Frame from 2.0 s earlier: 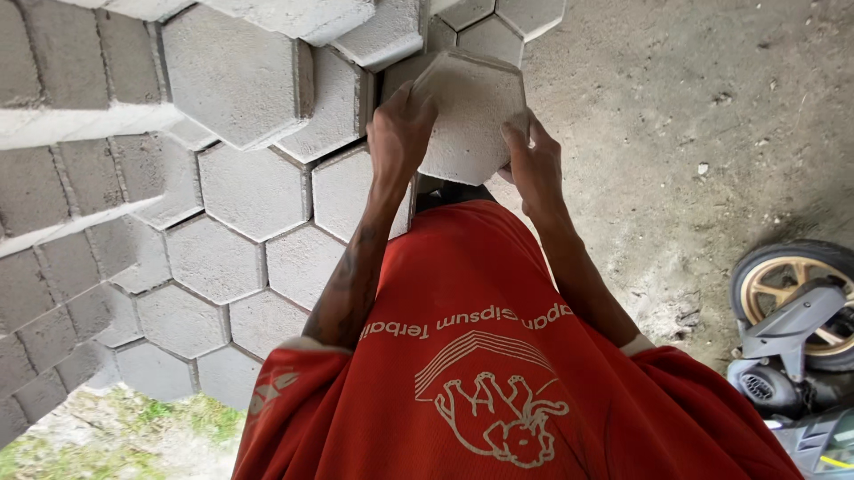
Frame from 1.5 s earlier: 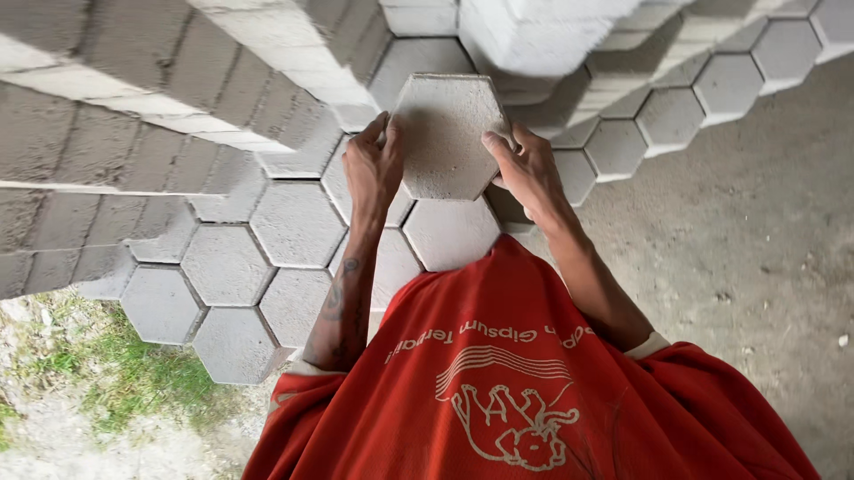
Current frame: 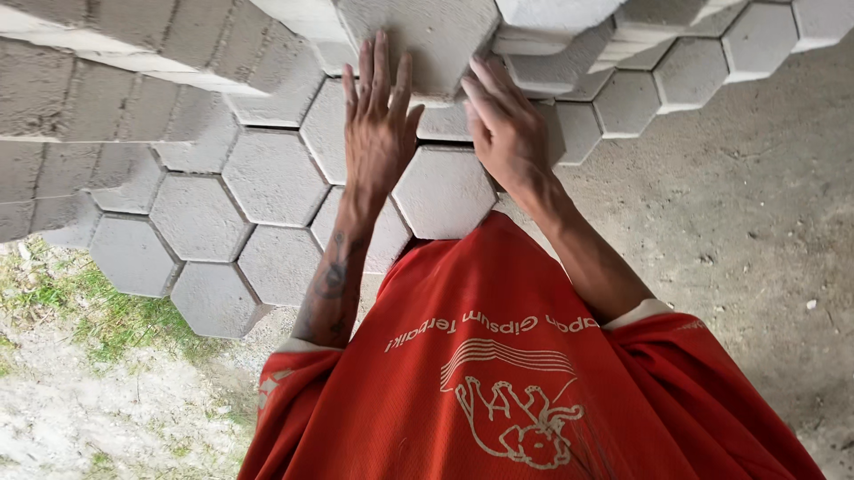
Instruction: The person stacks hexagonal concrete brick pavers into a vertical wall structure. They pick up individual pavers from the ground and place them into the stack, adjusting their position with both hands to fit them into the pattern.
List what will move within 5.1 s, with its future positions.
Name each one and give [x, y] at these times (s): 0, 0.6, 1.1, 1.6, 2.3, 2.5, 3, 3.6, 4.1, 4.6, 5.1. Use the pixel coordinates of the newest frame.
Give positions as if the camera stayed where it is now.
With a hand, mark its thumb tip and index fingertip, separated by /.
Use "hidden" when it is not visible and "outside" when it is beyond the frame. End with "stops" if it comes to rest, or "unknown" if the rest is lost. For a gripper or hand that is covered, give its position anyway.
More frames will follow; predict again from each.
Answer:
gray hexagonal concrete paver: [548, 131] [531, 137] [556, 156] [563, 158] [688, 166] [599, 143] [397, 85] [392, 18] outside [383, 10] [373, 19]
left hand: [423, 101]/[408, 53] [564, 177]/[567, 165] [557, 144]/[557, 118] [541, 134]/[527, 123] [619, 163]/[622, 125] [507, 161]/[510, 116] [306, 83]/[309, 61] [382, 121]/[372, 65] [380, 61]/outside [384, 105]/[306, 43] [350, 138]/[321, 86]
right hand: [471, 98]/[469, 73] [569, 136]/[567, 131] [567, 195]/[564, 211] [600, 163]/[586, 171] [710, 205]/[730, 184] [636, 180]/[681, 144] [463, 68]/[476, 48] [421, 126]/[402, 70] [409, 72]/[393, 10] [442, 110]/[454, 53] [416, 72]/[473, 52]

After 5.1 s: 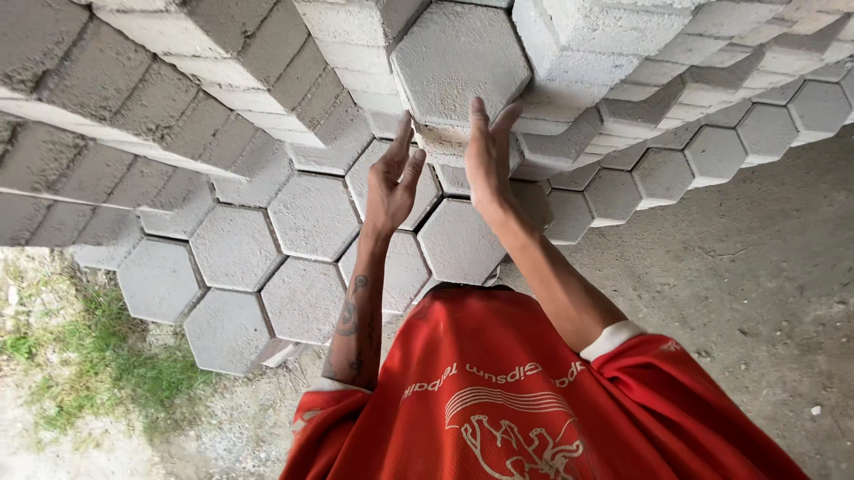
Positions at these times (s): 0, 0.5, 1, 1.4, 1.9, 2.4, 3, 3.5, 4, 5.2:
gray hexagonal concrete paver: [460, 64] [451, 85] [451, 80] [451, 89] [468, 89] [464, 59] [468, 92] [466, 107] [468, 113] hidden
left hand: [423, 150]/[405, 113] [418, 148]/[394, 113] [409, 135]/[392, 102] [425, 138]/[386, 95] [449, 148]/[402, 109] [447, 119]/[404, 82] [457, 143]/[453, 112] [425, 137]/[452, 108] [455, 192]/[449, 153] [519, 245]/[514, 244]
right hand: [483, 102]/[516, 104] [501, 128]/[537, 122] [510, 99]/[522, 83] [496, 146]/[517, 122] [483, 140]/[527, 113] [467, 120]/[522, 76] [484, 146]/[491, 108] [509, 142]/[481, 106] [497, 179]/[499, 136] [550, 190]/[551, 185]

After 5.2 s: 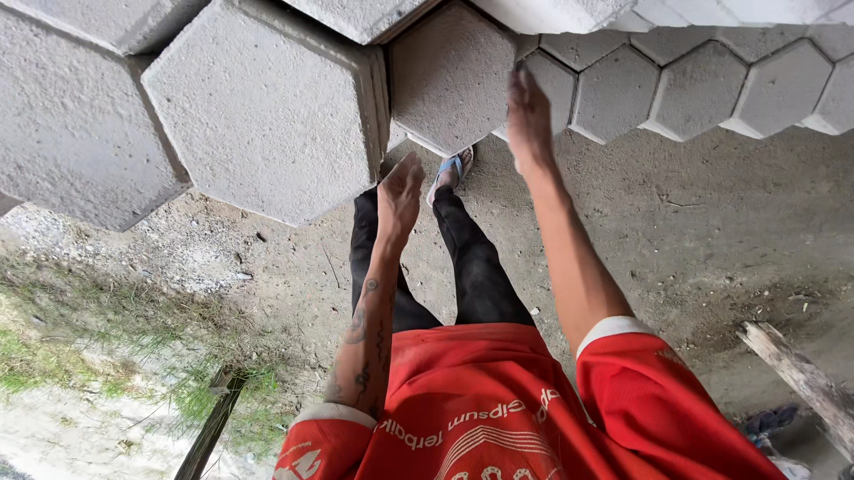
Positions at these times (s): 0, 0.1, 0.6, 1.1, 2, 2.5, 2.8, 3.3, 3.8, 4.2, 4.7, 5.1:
gray hexagonal concrete paver: [451, 77] [452, 78] [454, 123] [473, 187] hidden hidden hidden hidden hidden outside stops
gray hexagonal concrete paver: hidden hidden [447, 80] [447, 80] [447, 80] [447, 80] [447, 80] [447, 80] [447, 80] [447, 80] [449, 87] [452, 123]
left hand: [418, 164]/[415, 152] [422, 152]/[415, 139] [425, 168]/[406, 154] [442, 222]/[414, 199] unknown
right hand: [516, 77]/[527, 63] [493, 91]/[512, 72] [490, 113]/[522, 66] [511, 195]/[534, 163] unknown

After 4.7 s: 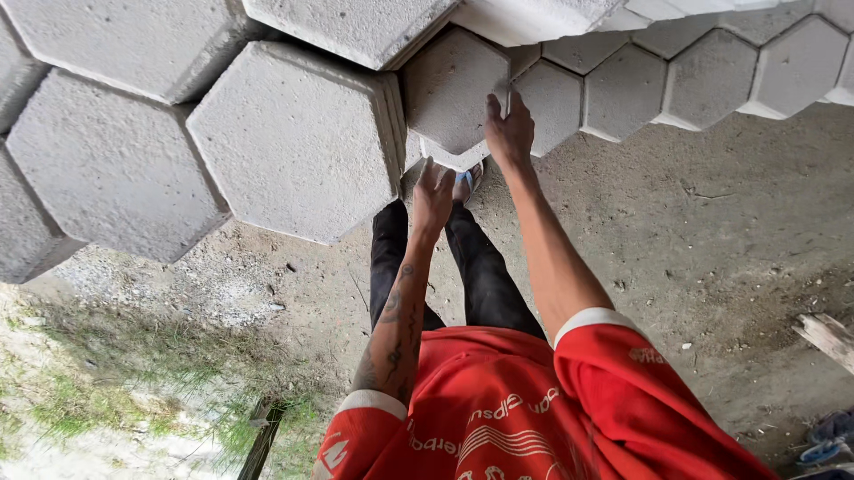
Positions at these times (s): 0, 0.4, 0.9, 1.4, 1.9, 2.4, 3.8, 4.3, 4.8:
gray hexagonal concrete paver: [456, 91] [463, 126] [460, 154] [468, 316] hidden hidden hidden hidden hidden
left hand: [450, 169]/[431, 155] [425, 158]/[410, 145] [425, 173]/[409, 152] [381, 348]/[352, 297] unknown
right hand: [490, 95]/[502, 86] [502, 147]/[524, 136] [499, 133]/[507, 118] [591, 388]/[604, 303] unknown

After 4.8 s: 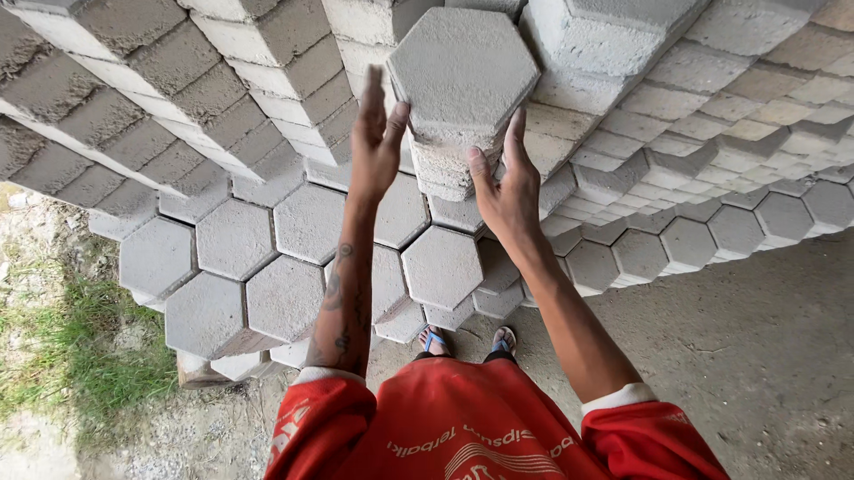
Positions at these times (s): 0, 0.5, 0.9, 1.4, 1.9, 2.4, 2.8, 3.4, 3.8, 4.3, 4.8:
gray hexagonal concrete paver: [463, 71] [455, 81] [469, 80] [467, 51] [466, 68] [477, 71] stops
gray hexagonal concrete paver: [498, 267] [498, 267] [498, 267] [498, 267] [498, 267] [498, 267] [498, 267] [494, 263] [493, 296] [493, 295] [530, 310]
left hand: [399, 104]/[371, 71] [431, 144]/[384, 98] [449, 145]/[410, 106] [434, 117]/[398, 75] [431, 110]/[393, 72] [486, 228]/[476, 201] [523, 304]/[522, 296] [493, 307]/[487, 312] [481, 309]/[469, 311] [473, 318]/[476, 309] [513, 329]/[498, 315]
right hand: [471, 148]/[520, 106] [462, 166]/[522, 122] [484, 145]/[522, 110] [472, 118]/[509, 90] [479, 141]/[501, 98] [514, 208]/[513, 187] [544, 276]/[544, 271] [512, 261]/[513, 261] [515, 310]/[511, 316] [509, 283]/[516, 283] [549, 312]/[557, 307]

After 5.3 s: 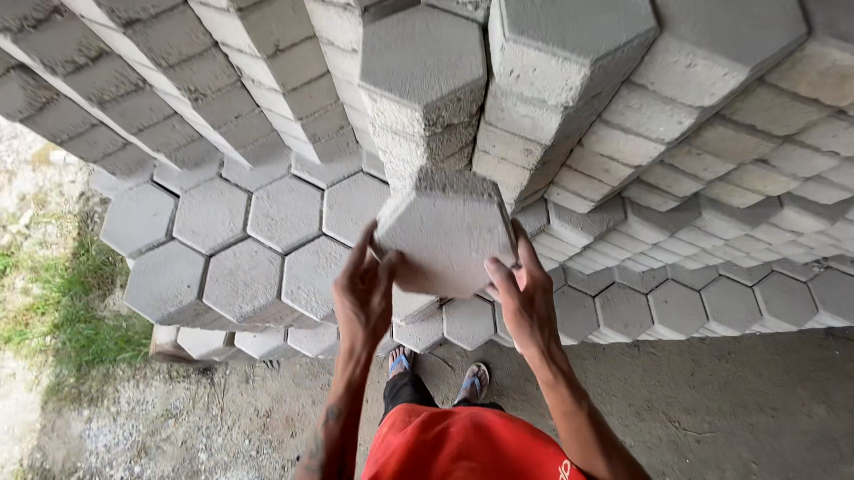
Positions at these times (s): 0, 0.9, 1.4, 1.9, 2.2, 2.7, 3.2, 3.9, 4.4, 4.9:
gray hexagonal concrete paver: [446, 236] [395, 34] [396, 6] hidden hidden hidden hidden hidden hidden hidden
gray hexagonal concrete paver: [411, 301] [411, 301] [411, 301] [411, 301] [411, 301] [398, 273] [401, 302] [413, 304] [351, 232] [344, 203]
left hand: [394, 257]/[379, 224] [377, 103]/[329, 24] [374, 51]/outside [363, 167]/[359, 151] [370, 265]/[370, 252] [316, 281]/[324, 270] [356, 273]/[366, 258] [389, 271]/[394, 257] [299, 189]/[302, 186] [289, 157]/[292, 157]
right hand: [493, 261]/[512, 220] [387, 105]/[467, 75] [393, 60]/[453, 22] [418, 179]/[419, 163] [413, 280]/[424, 275] [412, 257]/[435, 260] [398, 319]/[415, 320] [406, 309]/[417, 322] [345, 219]/[363, 227] [337, 179]/[357, 186]

